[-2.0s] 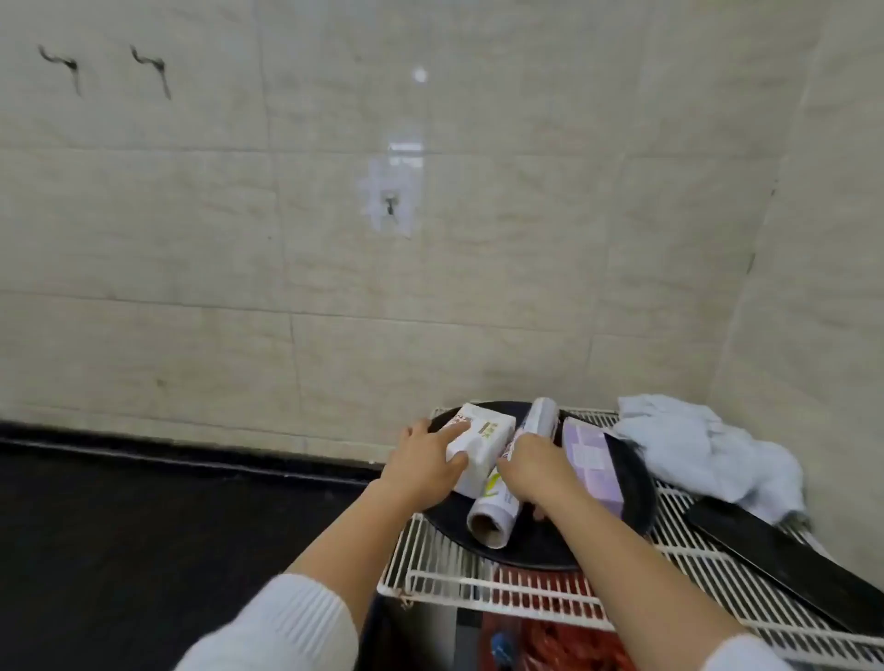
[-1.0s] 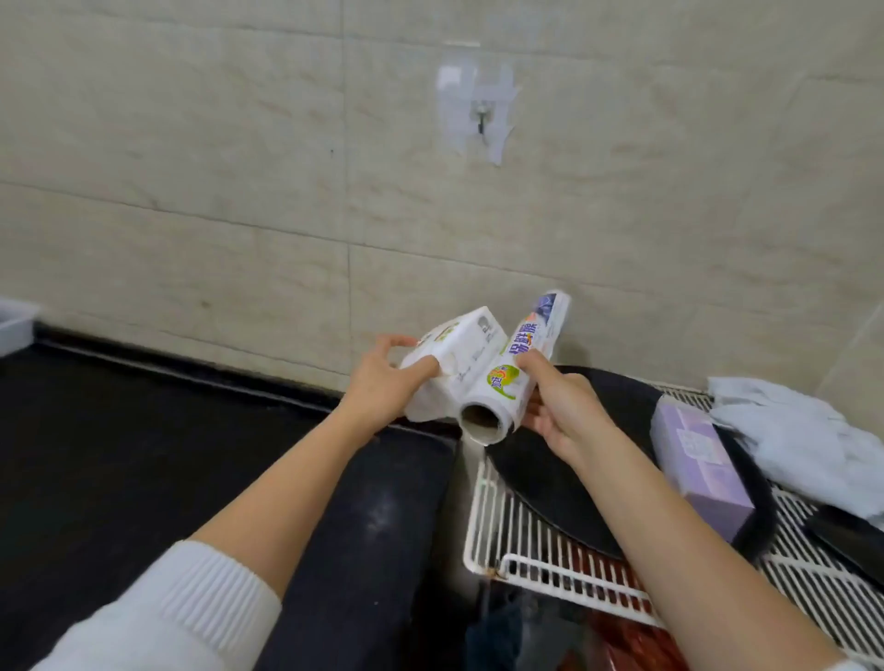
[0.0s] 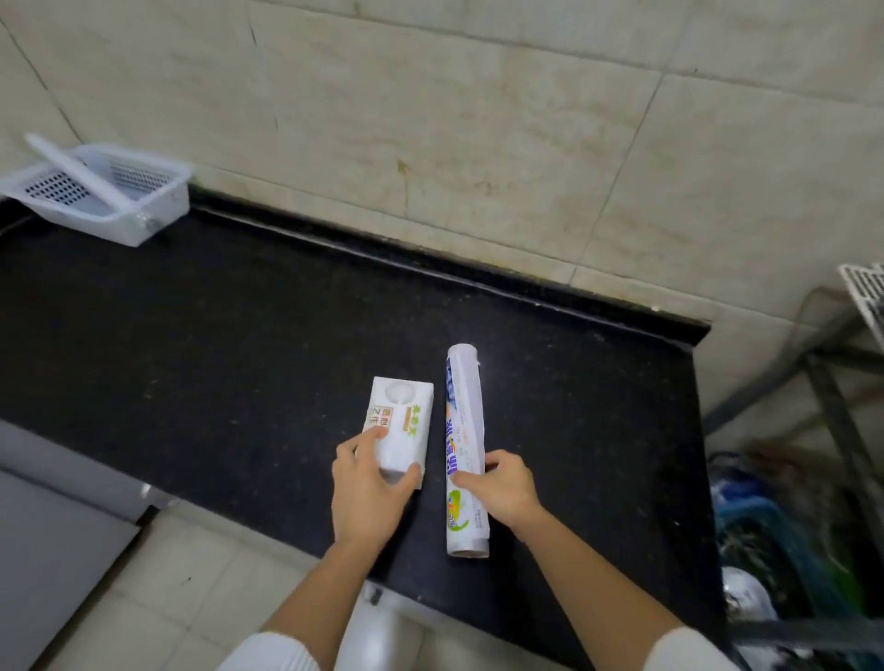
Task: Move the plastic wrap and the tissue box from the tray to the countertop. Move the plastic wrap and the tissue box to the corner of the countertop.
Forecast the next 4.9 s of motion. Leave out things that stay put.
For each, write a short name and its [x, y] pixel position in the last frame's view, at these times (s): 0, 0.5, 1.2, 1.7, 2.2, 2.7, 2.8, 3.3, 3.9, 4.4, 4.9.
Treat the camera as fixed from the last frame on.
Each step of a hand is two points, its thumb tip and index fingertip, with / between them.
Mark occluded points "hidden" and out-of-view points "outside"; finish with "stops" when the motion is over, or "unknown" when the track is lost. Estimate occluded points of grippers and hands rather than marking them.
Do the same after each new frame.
white rectangular tissue pack: [398, 426] [393, 431] [393, 431] [393, 431] [393, 431] [393, 431] [393, 431] [393, 431] [388, 418] [67, 368] outside
thick white plastic wrap roll: [466, 450] [468, 453] [470, 430] [470, 430] [470, 430] [470, 430] [470, 430] [470, 430] [448, 436] [154, 371] outside
printed plastic wrap sleeve: [466, 450] [468, 453] [470, 430] [470, 430] [470, 430] [470, 430] [470, 430] [470, 430] [448, 436] [154, 371] outside
purple and white cardboard box: outside outside outside outside [741, 304] [538, 439] [538, 442] [550, 458] stops
left hand: [417, 466]/[386, 429] [497, 382]/[485, 362] outside outside [664, 355]/[644, 325] [339, 462]/[328, 438] [343, 474]/[330, 451] [347, 433]/[333, 408] [400, 440]/[367, 382] [62, 383]/[17, 344] outside
right hand: [453, 478]/[469, 468] [545, 418]/[573, 400] outside outside [789, 341]/[822, 300] [524, 471]/[562, 448] [520, 479]/[561, 453] [458, 435]/[489, 405] [432, 428]/[442, 444] [132, 370]/[154, 380] outside

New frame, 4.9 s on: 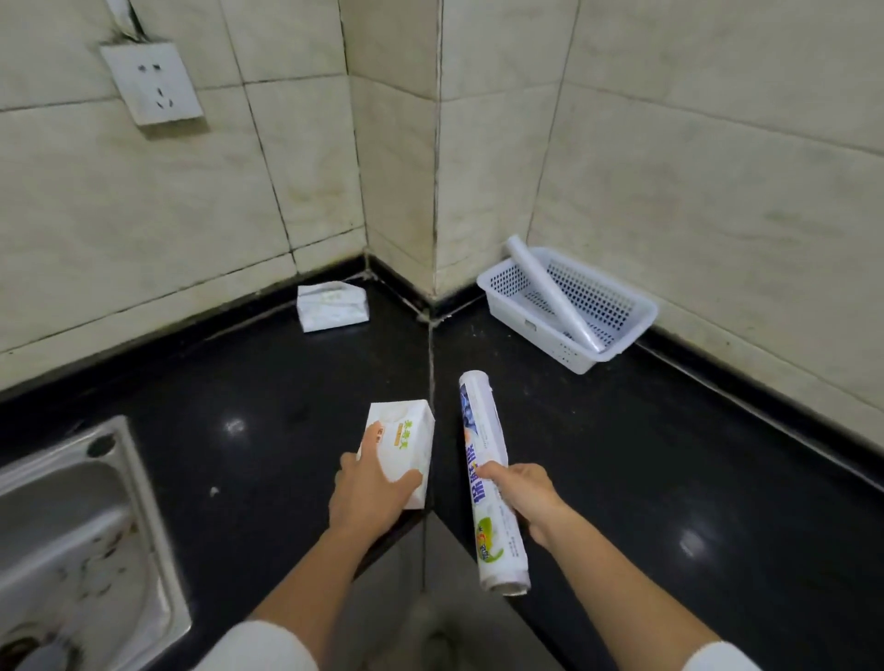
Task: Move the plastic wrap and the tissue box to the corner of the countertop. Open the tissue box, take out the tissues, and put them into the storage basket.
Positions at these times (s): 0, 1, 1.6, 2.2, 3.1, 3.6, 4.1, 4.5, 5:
white rectangular tissue pack: [398, 450] [374, 326] [367, 320] stops
thick white plastic wrap roll: [490, 480] [462, 379] [460, 370] stops
printed plastic wrap sleeve: [490, 480] [462, 379] [457, 371] stops
purple and white cardboard box: outside outside outside outside outside outside [593, 465] [518, 389] [532, 375]
left hand: [415, 470]/[375, 421] [366, 339]/[364, 298] [437, 375]/[432, 343] [771, 623]/[774, 577] outside outside [595, 447]/[583, 449] [525, 381]/[509, 351] [532, 401]/[520, 357]
right hand: [477, 474]/[485, 486] [448, 371]/[467, 381] [478, 380]/[508, 385] outside outside outside [586, 498]/[614, 483] [534, 389]/[548, 375] [576, 338]/[579, 333]

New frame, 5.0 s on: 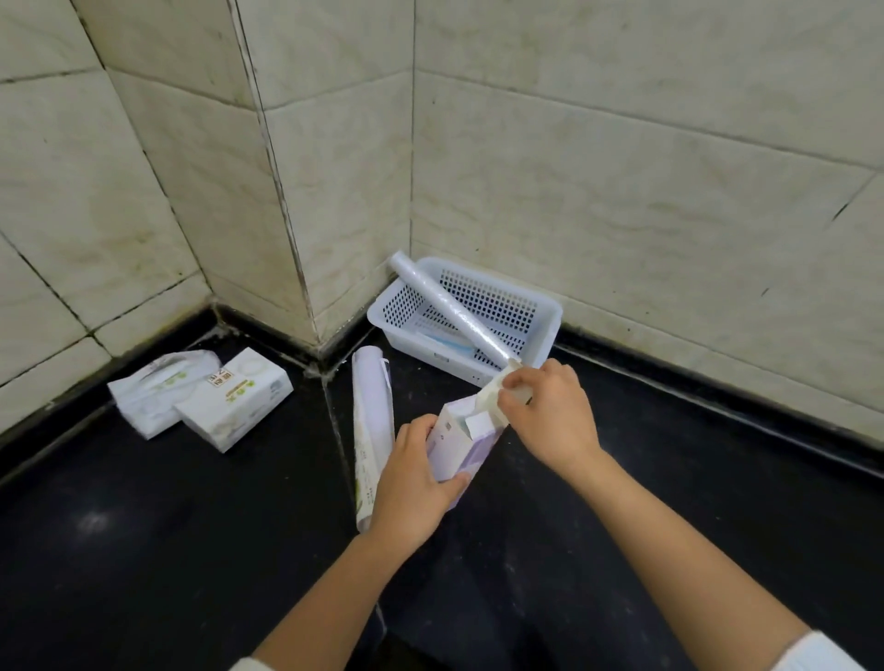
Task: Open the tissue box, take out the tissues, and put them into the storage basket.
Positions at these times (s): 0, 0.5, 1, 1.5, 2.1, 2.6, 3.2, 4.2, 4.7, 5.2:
purple and white cardboard box: [463, 437] [485, 434] [488, 434] [492, 442] [505, 425] [493, 425] [482, 408] [466, 387] [512, 455] [531, 513]
thick bundle of blue-striped bags: hidden hidden [505, 436] [507, 439] [530, 424] [516, 424] [518, 404] [554, 448] [604, 378] [555, 352]
left hand: [472, 472]/[445, 422] [484, 462]/[467, 408] [476, 466]/[474, 407] [485, 474]/[488, 417] [481, 453]/[484, 395] [480, 452]/[480, 396] [471, 434]/[469, 382] [450, 406]/[490, 375] [499, 490]/[535, 443] [537, 462]/[533, 427]
right hand: [504, 387]/[504, 376] [499, 410]/[496, 417] [519, 445]/[490, 414] [506, 448]/[495, 445] [537, 420]/[508, 417] [498, 416]/[485, 410] [536, 380]/[518, 394] [530, 461]/[525, 432] [588, 403]/[587, 402] [542, 359]/[555, 360]

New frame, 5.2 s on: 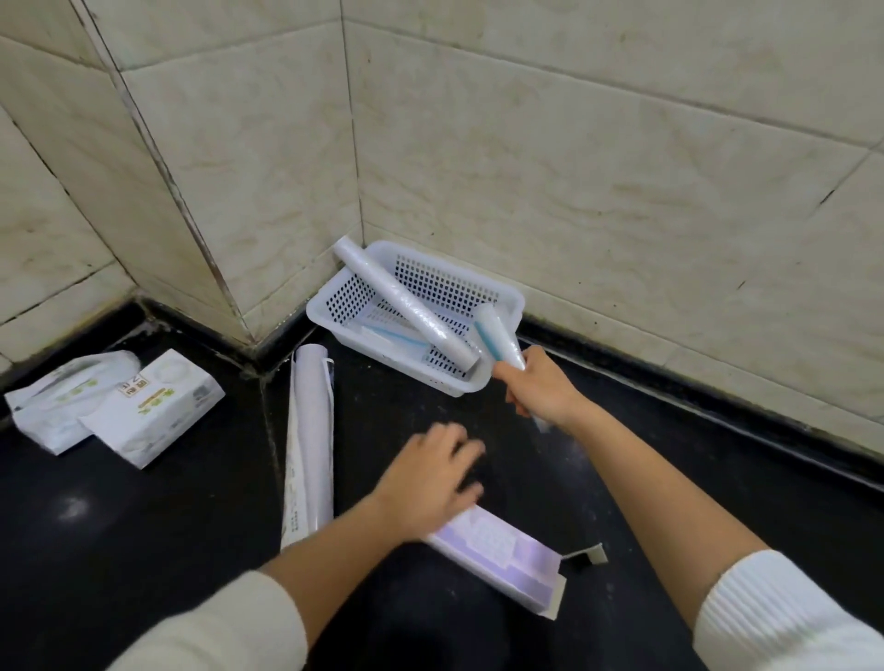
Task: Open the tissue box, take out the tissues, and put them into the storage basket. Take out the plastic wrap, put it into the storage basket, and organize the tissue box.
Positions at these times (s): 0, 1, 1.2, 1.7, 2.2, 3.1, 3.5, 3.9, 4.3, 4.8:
thick white plastic wrap roll: [311, 445] [311, 445] [314, 474] [329, 451] [325, 458] [353, 436] [414, 308] [400, 290] [393, 290] [387, 298]
printed plastic wrap sleeve: [303, 450] [303, 450] [312, 478] [327, 455] [331, 460] [296, 491] [277, 474] stops
thick bundle of blue-striped bags: [508, 357] [409, 344] stops
left hand: [482, 484]/[481, 442] [393, 366]/[376, 322] [322, 370]/[297, 337] [306, 495]/[312, 481] [290, 508]/[298, 514] [259, 531]/[256, 519] [331, 364]/[315, 339] [361, 329]/[346, 309] [362, 333]/[346, 310] [267, 325]/[267, 309]
right hand: [492, 366]/[509, 366] [422, 340]/[436, 339] [403, 333]/[404, 330] [324, 457]/[325, 459] [300, 483]/[324, 498] [332, 477]/[354, 475] [409, 332]/[424, 335] [424, 339]/[429, 323] [421, 332]/[430, 313] [345, 317]/[349, 294]

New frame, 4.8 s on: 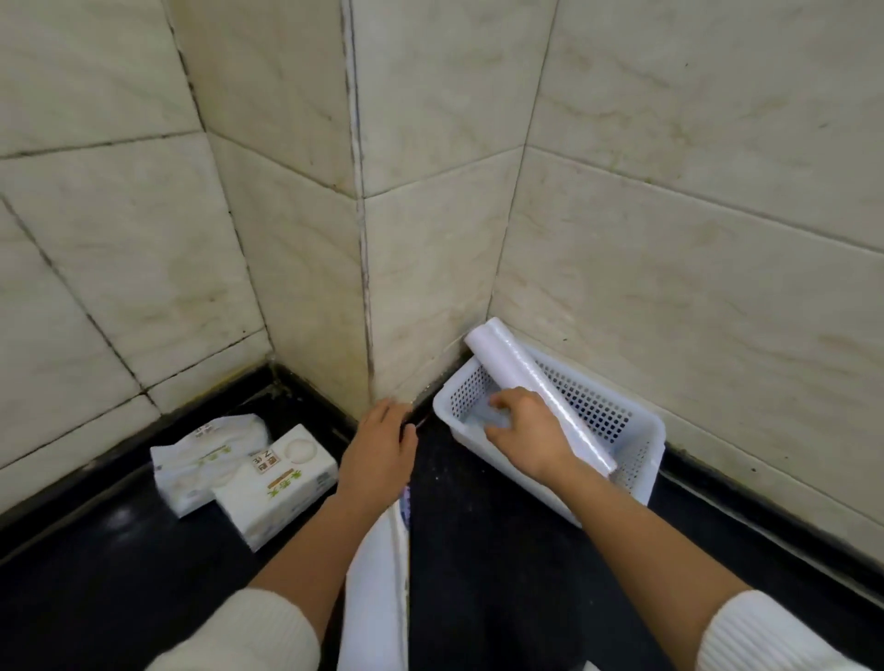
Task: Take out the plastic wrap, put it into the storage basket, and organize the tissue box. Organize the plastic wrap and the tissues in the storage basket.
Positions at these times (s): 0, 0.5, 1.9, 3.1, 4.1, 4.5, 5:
white rectangular tissue pack: [276, 486] [279, 483] [266, 429] stops
thick white plastic wrap roll: [528, 397] [528, 397] [528, 397] [535, 393] [544, 365] [546, 370] [555, 381]
crumpled open white tissue pack: [204, 461] [216, 455] [244, 390] [236, 387] stops
thin bundle of blue-striped bags: [486, 414] [486, 414] [486, 414] [486, 414] hidden hidden [508, 430]
left hand: [410, 422]/[408, 401] [192, 497]/[178, 463] [203, 416]/[191, 388] [517, 448]/[498, 414] [521, 412]/[523, 373] [505, 420]/[509, 382] [487, 437]/[503, 406]
right hand: [489, 425]/[491, 398] [295, 511]/[298, 460] [271, 447]/[277, 432] [528, 422]/[545, 401] [559, 394]/[562, 381] [558, 418]/[568, 379] [545, 492]/[556, 458]

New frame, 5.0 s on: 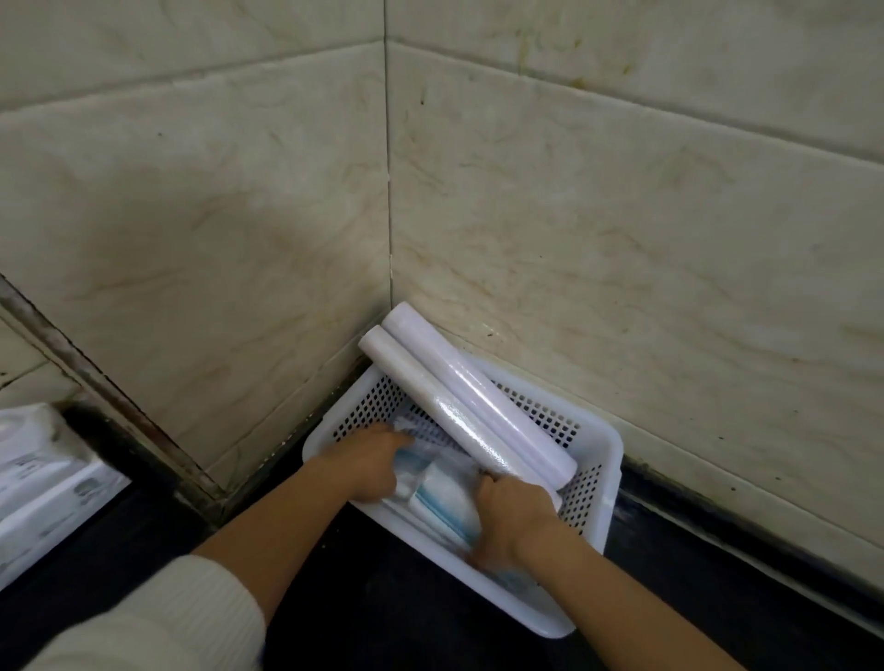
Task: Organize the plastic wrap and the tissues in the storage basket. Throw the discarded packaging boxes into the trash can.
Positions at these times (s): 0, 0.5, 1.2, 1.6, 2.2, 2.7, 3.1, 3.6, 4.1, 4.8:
printed plastic wrap sleeve: [214, 576] [214, 576] [214, 576] [214, 576] [214, 576] outside outside outside hidden hidden
thick bundle of blue-striped bags: [453, 509] [487, 476] [537, 414] [387, 453] [397, 473] [428, 473] [428, 473] [428, 473] hidden hidden
thin bundle of blue-striped bags: [414, 468] [445, 496] [491, 534] [492, 541] [494, 552] [496, 562] [496, 562] hidden hidden hidden
left hand: [391, 476]/[415, 426] [395, 491]/[435, 449] [466, 528]/[474, 478] [338, 463]/[335, 411] [334, 474]/[308, 421] outside outside outside unknown
right hand: [466, 549]/[484, 493] [488, 507]/[491, 481] [524, 445]/[532, 441] [386, 490]/[405, 467] [393, 468]/[411, 455] outside outside outside unknown

